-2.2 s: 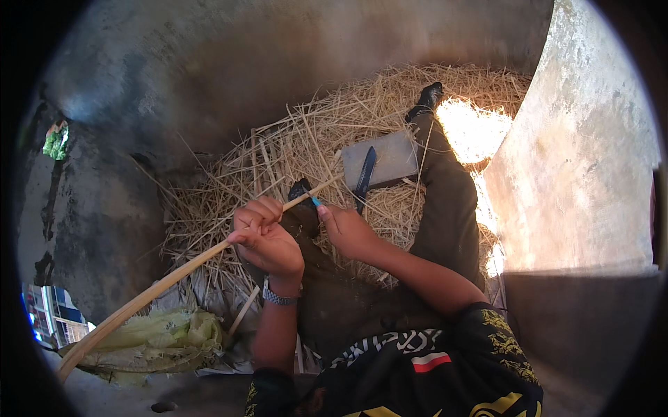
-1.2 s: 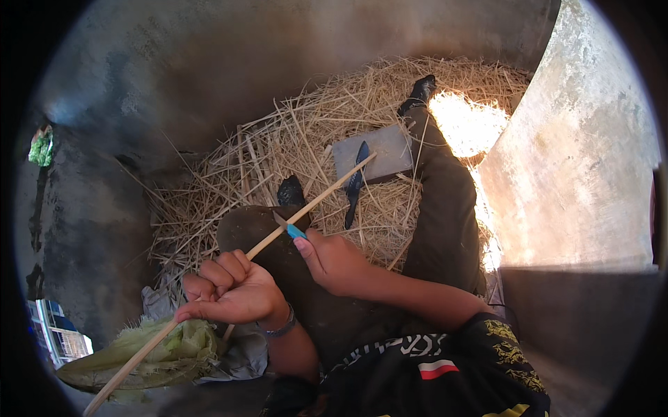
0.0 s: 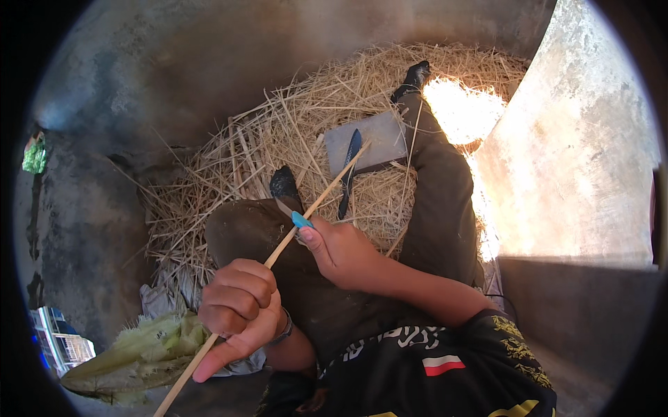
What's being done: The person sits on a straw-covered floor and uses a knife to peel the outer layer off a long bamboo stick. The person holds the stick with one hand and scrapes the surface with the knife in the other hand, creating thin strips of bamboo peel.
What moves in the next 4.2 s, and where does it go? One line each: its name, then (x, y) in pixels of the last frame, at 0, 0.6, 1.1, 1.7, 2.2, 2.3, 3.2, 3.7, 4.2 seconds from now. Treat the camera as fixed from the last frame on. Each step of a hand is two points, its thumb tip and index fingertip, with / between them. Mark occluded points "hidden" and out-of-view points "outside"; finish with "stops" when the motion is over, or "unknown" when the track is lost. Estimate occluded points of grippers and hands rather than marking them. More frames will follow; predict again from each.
long bamboo stick: (272, 259) (267, 254) (265, 251) (261, 254) (253, 256) (253, 254) (237, 249) (233, 248) (279, 235)
blue utility knife: (301, 221) (332, 192) (333, 185) (308, 202) (319, 192) (343, 174) (329, 180) (326, 179) (369, 162)
left hand: (198, 381)/(235, 323) (191, 374)/(229, 316) (189, 368)/(230, 316) (184, 363)/(226, 314) (175, 355)/(215, 311) (171, 350)/(212, 308) (160, 334)/(200, 298) (150, 322)/(192, 291) (184, 340)/(232, 291)
right hand: (313, 223)/(320, 235) (333, 203)/(340, 216) (331, 200)/(337, 215) (321, 199)/(330, 210) (327, 194)/(331, 206) (337, 183)/(342, 196) (327, 192)/(339, 201) (336, 179)/(348, 191) (372, 157)/(360, 182)

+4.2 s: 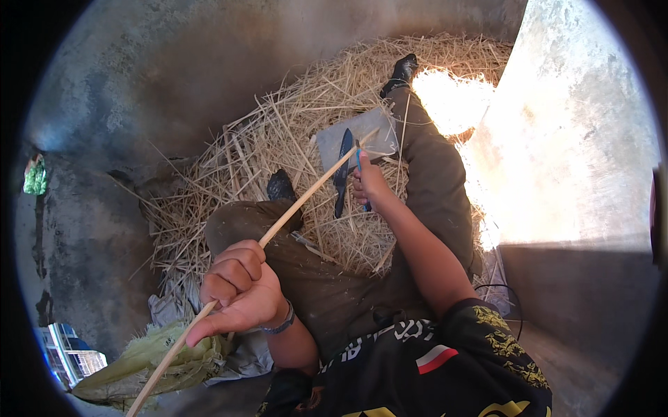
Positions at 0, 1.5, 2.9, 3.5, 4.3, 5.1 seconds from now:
long bamboo stick: (266, 238) (223, 250) (220, 288) (218, 286) (262, 230) (277, 227)
blue utility knife: (360, 160) (352, 156) (329, 177) (344, 164) (336, 168) (357, 157)
left hand: (184, 340)/(226, 294) (186, 296)/(232, 248) (193, 333)/(238, 278) (187, 331)/(230, 280) (185, 328)/(226, 279) (192, 335)/(237, 283)
right hand: (362, 154)/(352, 180) (355, 160)/(362, 178) (330, 185)/(336, 200) (342, 170)/(348, 185) (337, 170)/(345, 193) (355, 161)/(360, 180)

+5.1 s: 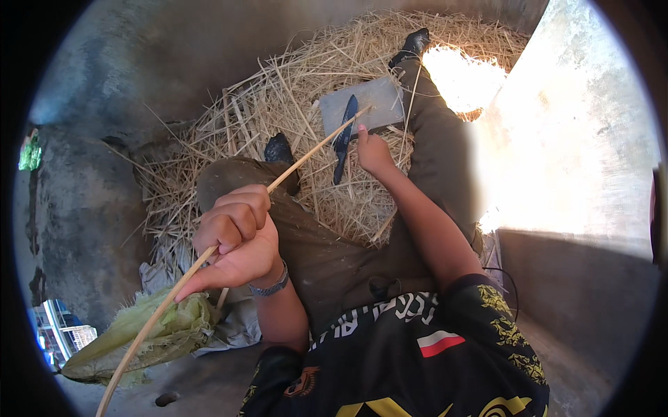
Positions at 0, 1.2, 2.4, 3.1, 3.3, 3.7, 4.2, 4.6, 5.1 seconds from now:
long bamboo stick: (273, 186) (259, 188) (251, 190) (185, 232) (179, 228) (180, 227) (187, 235) (189, 236) (193, 240)
blue utility knife: (360, 124) (294, 172) (316, 152) (303, 156) (305, 150) (349, 132) (357, 126) (337, 152) (340, 131)
left hand: (177, 304)/(227, 246) (166, 298)/(219, 245) (170, 287)/(218, 237) (160, 266)/(211, 232) (156, 254)/(206, 225) (159, 250)/(209, 220) (164, 267)/(215, 230) (160, 271)/(207, 235) (162, 278)/(211, 237)
right hand: (358, 128)/(362, 149) (296, 182)/(318, 196) (319, 160)/(330, 179) (308, 164)/(322, 183) (311, 154)/(323, 171) (349, 136)/(358, 152) (355, 132)/(355, 143) (343, 154)/(348, 163) (344, 132)/(355, 151)

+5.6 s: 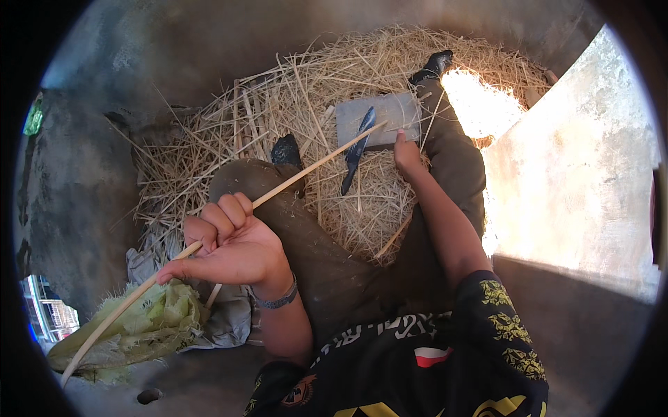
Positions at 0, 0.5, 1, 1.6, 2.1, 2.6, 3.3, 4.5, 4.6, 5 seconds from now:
long bamboo stick: (257, 202) (260, 202) (265, 198) (264, 198) (267, 191) (271, 204) (273, 202) (268, 194) (272, 203) (275, 198)
blue utility knife: (401, 130) (316, 168) (372, 142) (335, 187) (396, 134) (406, 165) (374, 213) (393, 150) (389, 149) (409, 168)
left hand: (159, 283)/(212, 243) (159, 281)/(215, 246) (166, 272)/(220, 237) (160, 279)/(217, 245) (163, 269)/(221, 236) (169, 291)/(226, 250) (172, 281)/(228, 246) (165, 272)/(221, 233) (172, 279)/(226, 239) (169, 284)/(228, 245)
right hand: (399, 134)/(397, 152) (354, 157)/(363, 168) (373, 133)/(378, 150) (345, 156)/(351, 174) (372, 132)/(373, 153) (349, 142)/(357, 170) (349, 155)/(359, 179) (364, 138)/(366, 154) (368, 136)/(372, 154) (352, 147)/(355, 165)

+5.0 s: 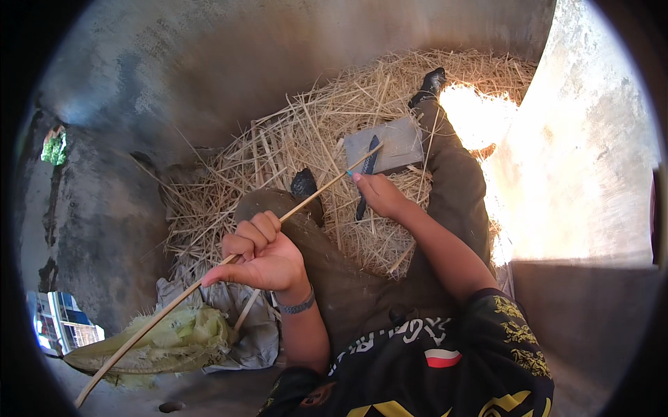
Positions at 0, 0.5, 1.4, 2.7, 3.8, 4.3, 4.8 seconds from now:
long bamboo stick: (285, 217) (283, 215) (227, 93) (274, 114) (287, 125) (285, 121) (290, 125)
blue utility knife: (351, 174) (373, 174) (364, 189) stops
large black knife: (367, 170) (367, 170) (366, 171) (384, 169) (394, 131) (396, 116) (388, 105)
left hand: (199, 285)/(249, 257) (196, 283)/(247, 254) (172, 95)/(236, 109) (185, 77)/(236, 85) (186, 86)/(234, 93) (188, 84)/(238, 94) (192, 85)/(240, 93)
right hand: (357, 173)/(364, 190) (377, 164)/(377, 185) (360, 203)/(365, 209) (392, 205)/(400, 204) (385, 168)/(390, 172) (390, 159)/(393, 165) (389, 157)/(392, 162)

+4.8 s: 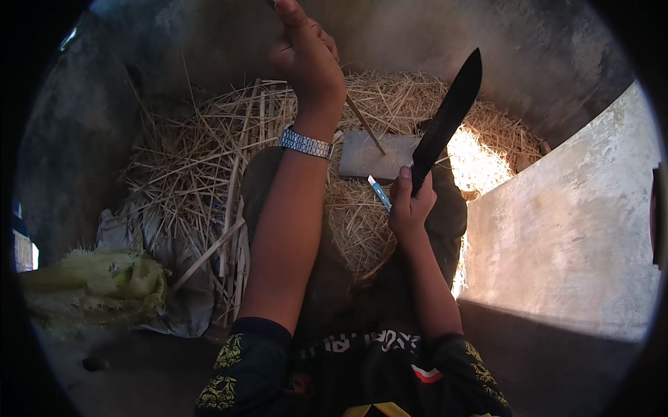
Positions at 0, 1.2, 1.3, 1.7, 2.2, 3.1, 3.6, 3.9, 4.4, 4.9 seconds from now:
long bamboo stick: (351, 103) (354, 118) (354, 125) (347, 119) (343, 122) (349, 117) (286, 14) (312, 36) (354, 79) (354, 100)
large black knife: (440, 129) (389, 163) (399, 179) (456, 138) (437, 141) (425, 136) (382, 169) (397, 177) (427, 136) (405, 142)
left hand: (280, 7)/(309, 45) (275, 3)/(303, 50) (271, 6)/(299, 51) outside/(307, 45) (275, 3)/(300, 49) outside/(304, 50) (264, 19)/(309, 37) outside/(327, 7) outside/(368, 3) outside/(335, 31)
right hand: (401, 171)/(399, 176) (391, 188)/(390, 197) (391, 193)/(393, 203) (419, 173)/(410, 185) (408, 176)/(400, 185) (407, 179)/(406, 191) (376, 195)/(381, 206) (386, 196)/(388, 208) (404, 174)/(403, 187) (395, 177)/(397, 191)

